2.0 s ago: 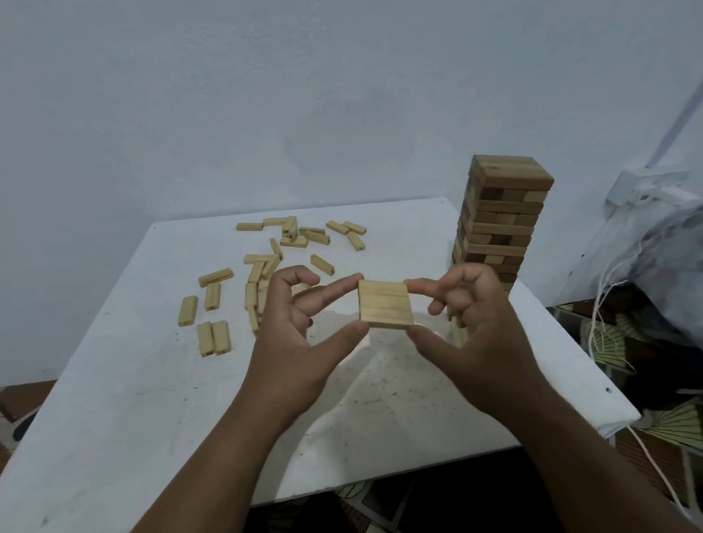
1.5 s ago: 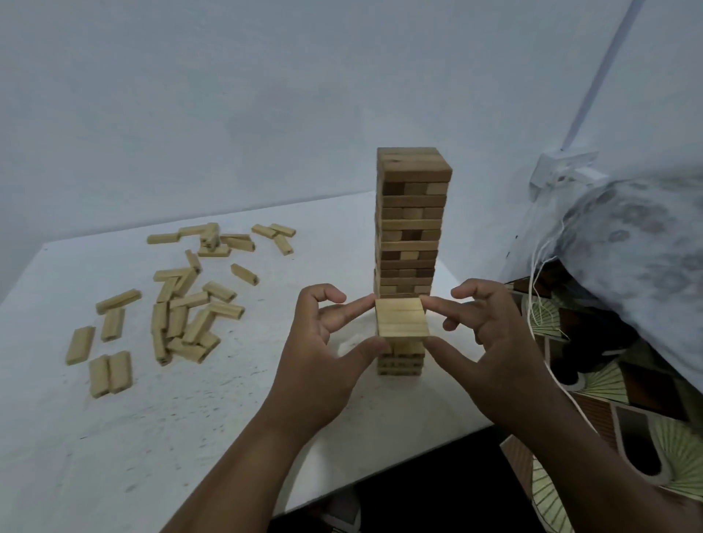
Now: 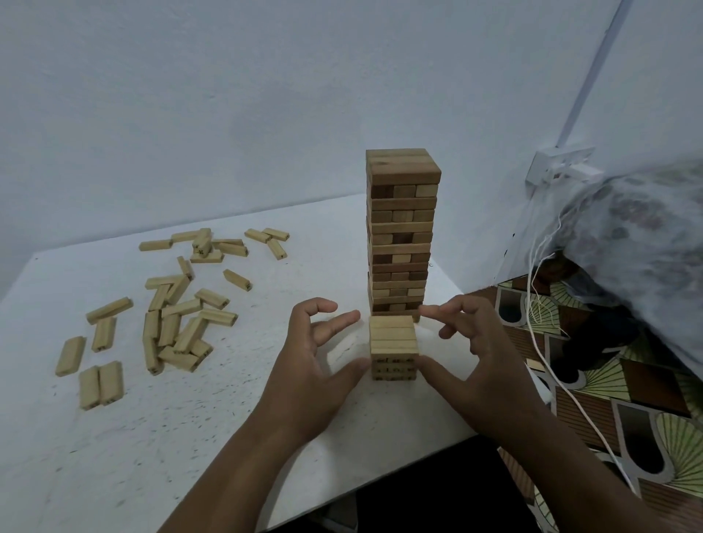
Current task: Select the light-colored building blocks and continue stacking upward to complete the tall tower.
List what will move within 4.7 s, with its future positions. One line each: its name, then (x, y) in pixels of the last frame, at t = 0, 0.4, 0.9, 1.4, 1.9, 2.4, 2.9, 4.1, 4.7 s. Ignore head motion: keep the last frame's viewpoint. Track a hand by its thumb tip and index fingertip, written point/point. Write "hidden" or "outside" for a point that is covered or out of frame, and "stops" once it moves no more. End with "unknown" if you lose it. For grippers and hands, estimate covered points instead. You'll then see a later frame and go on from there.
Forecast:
set of three light wooden blocks: (187, 351) (187, 351) (187, 351) (201, 362) (238, 381) (247, 433) (245, 431) (368, 335) (394, 328)
left hand: (370, 358)/(339, 306) (236, 343)/(223, 313) (164, 371)/(168, 344) (195, 378)/(187, 349) (192, 390)/(223, 383) (212, 440)/(224, 417) (232, 474)/(218, 444) (370, 361)/(344, 314) (400, 351)/(374, 299)
right hand: (412, 364)/(424, 309) (251, 365)/(258, 317) (183, 351)/(174, 325) (200, 381)/(196, 363) (258, 385)/(243, 365) (247, 463)/(228, 388) (241, 463)/(225, 401) (370, 370)/(368, 298) (398, 350)/(398, 294)

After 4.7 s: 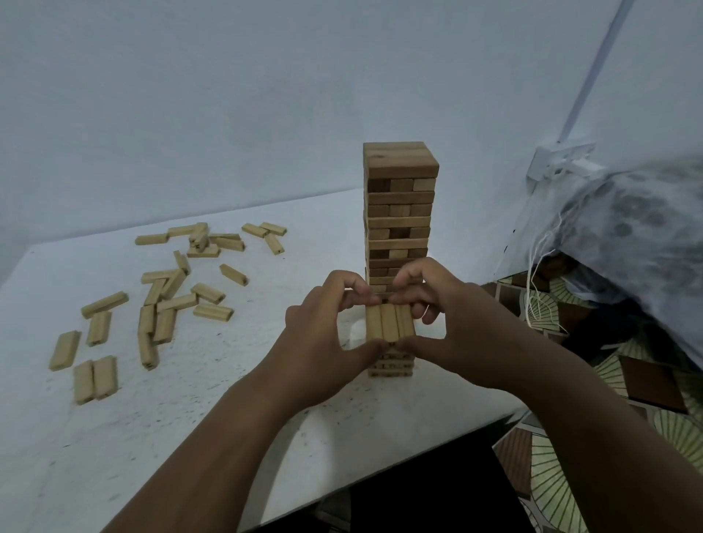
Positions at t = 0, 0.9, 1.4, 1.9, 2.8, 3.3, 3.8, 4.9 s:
set of three light wooden blocks: (209, 293) (209, 293) (209, 293) (208, 303) (222, 402) (230, 423) (230, 420) (219, 433)
left hand: (395, 347)/(370, 294) (333, 330)/(311, 270) (167, 325)/(169, 308) (180, 317)/(209, 314) (202, 421)/(207, 405) (203, 453)/(208, 427) (204, 446)/(212, 421) (216, 450)/(207, 426)
right hand: (393, 346)/(393, 290) (361, 335)/(360, 277) (212, 318)/(201, 291) (206, 285)/(211, 284) (230, 393)/(238, 388) (243, 454)/(231, 411) (246, 441)/(235, 408) (214, 480)/(213, 419)

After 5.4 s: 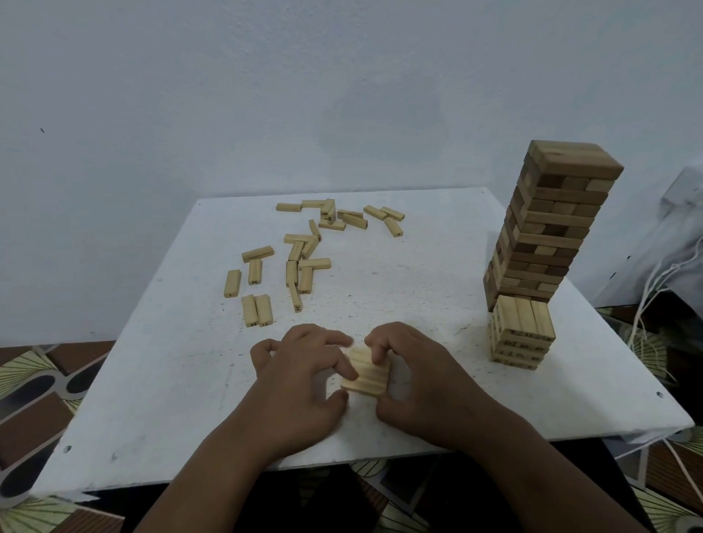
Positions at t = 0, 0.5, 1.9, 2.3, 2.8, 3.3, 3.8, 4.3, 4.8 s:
set of three light wooden blocks: (366, 371) (369, 371) (538, 301) (532, 309) stops
set of three light wooden blocks: hidden hidden hidden hidden hidden hidden (290, 294) (276, 300) (298, 305)
left hand: (349, 395)/(352, 381) (348, 390)/(344, 354) (516, 317)/(482, 278) (507, 326)/(480, 286) (510, 328)/(480, 281) (438, 296)/(419, 254) (272, 313)/(278, 295) (253, 324)/(275, 312) (290, 331)/(299, 326)
right hand: (382, 400)/(378, 364) (384, 395)/(384, 357) (565, 324)/(557, 283) (549, 332)/(554, 293) (554, 335)/(555, 293) (487, 308)/(514, 258) (320, 302)/(315, 273) (287, 309)/(280, 291) (327, 324)/(308, 296)

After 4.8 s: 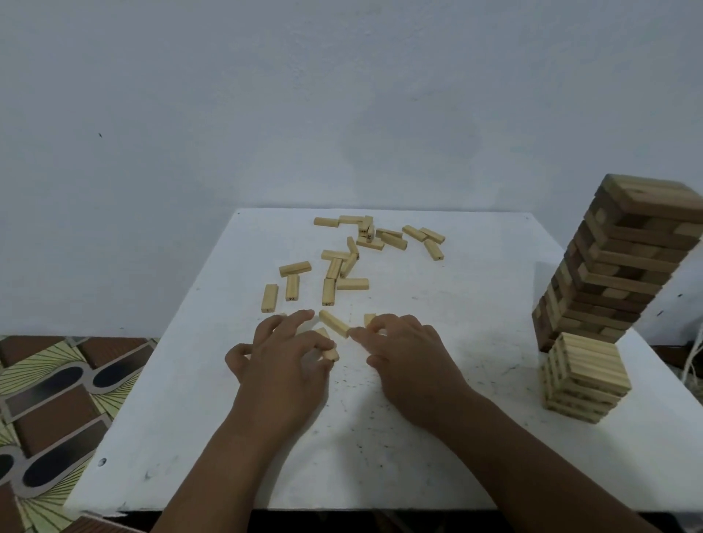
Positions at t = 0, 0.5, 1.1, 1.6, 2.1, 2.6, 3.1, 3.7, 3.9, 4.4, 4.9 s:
set of three light wooden blocks: (337, 329) (332, 335) (394, 367) (403, 369) (405, 376) (407, 378) (507, 353) (610, 349) stops
left hand: (327, 355)/(337, 351) (325, 381)/(331, 368) (382, 390)/(385, 374) (390, 393)/(397, 375) (393, 397)/(398, 374) (401, 399)/(399, 370) (508, 389)/(493, 323) (622, 384)/(593, 320) (608, 385)/(591, 319) (608, 388)/(592, 322) (612, 383)/(593, 304)
right hand: (365, 351)/(347, 319) (335, 326)/(334, 300) (411, 367)/(412, 359) (426, 376)/(414, 370) (412, 395)/(400, 358) (410, 400)/(405, 345) (495, 381)/(513, 311) (607, 375)/(622, 311) (602, 376)/(625, 315) (602, 379)/(622, 315) (610, 380)/(632, 317)

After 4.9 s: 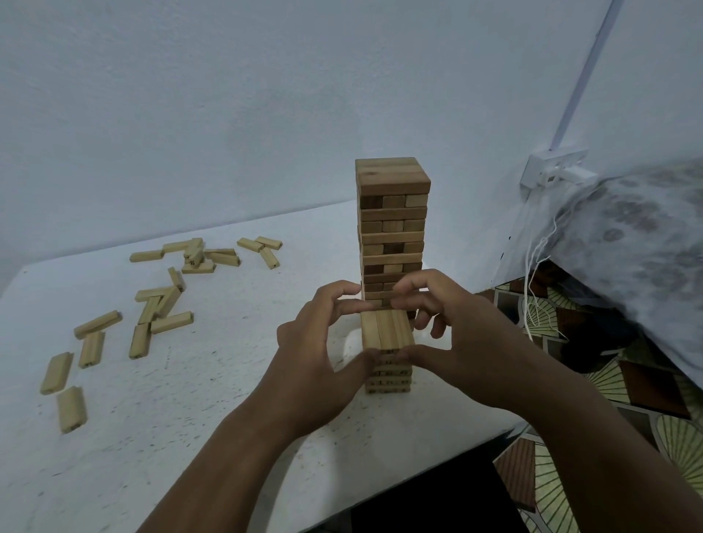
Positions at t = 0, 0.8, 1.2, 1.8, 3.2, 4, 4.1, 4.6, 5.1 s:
set of three light wooden blocks: hidden hidden (118, 346) (152, 401) (216, 436) (219, 432) (218, 432) (209, 444) (210, 444)
light wooden block: (71, 409) (71, 409) (68, 410) (155, 421) hidden hidden hidden hidden hidden
left hand: (391, 358)/(365, 288) (181, 359)/(179, 323) (50, 431)/(63, 415) (132, 428)/(151, 419) (199, 465)/(201, 452) (209, 464)/(206, 442) (209, 464)/(206, 443) (207, 470)/(201, 450) (189, 457)/(201, 427)
right hand: (391, 356)/(392, 292) (207, 361)/(208, 318) (116, 369)/(122, 338) (182, 389)/(162, 384) (233, 460)/(229, 441) (227, 450)/(225, 434) (225, 452)/(225, 434) (194, 496)/(214, 442) (199, 489)/(216, 445)

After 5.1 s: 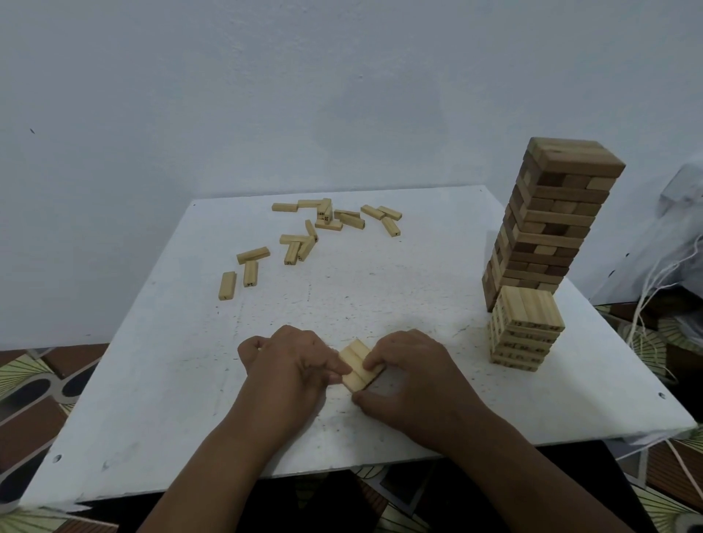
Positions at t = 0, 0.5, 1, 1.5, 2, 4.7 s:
set of three light wooden blocks: (358, 366) (363, 368) (369, 332) (478, 271) (498, 300) (487, 310)
left hand: (337, 373)/(353, 350) (347, 390)/(356, 368) (349, 352)/(330, 312) (476, 283)/(442, 245) (516, 306)/(488, 270) unknown
right hand: (352, 398)/(361, 369) (378, 395)/(372, 355) (388, 352)/(404, 302) (540, 287)/(551, 233) (564, 315)/(579, 269) unknown

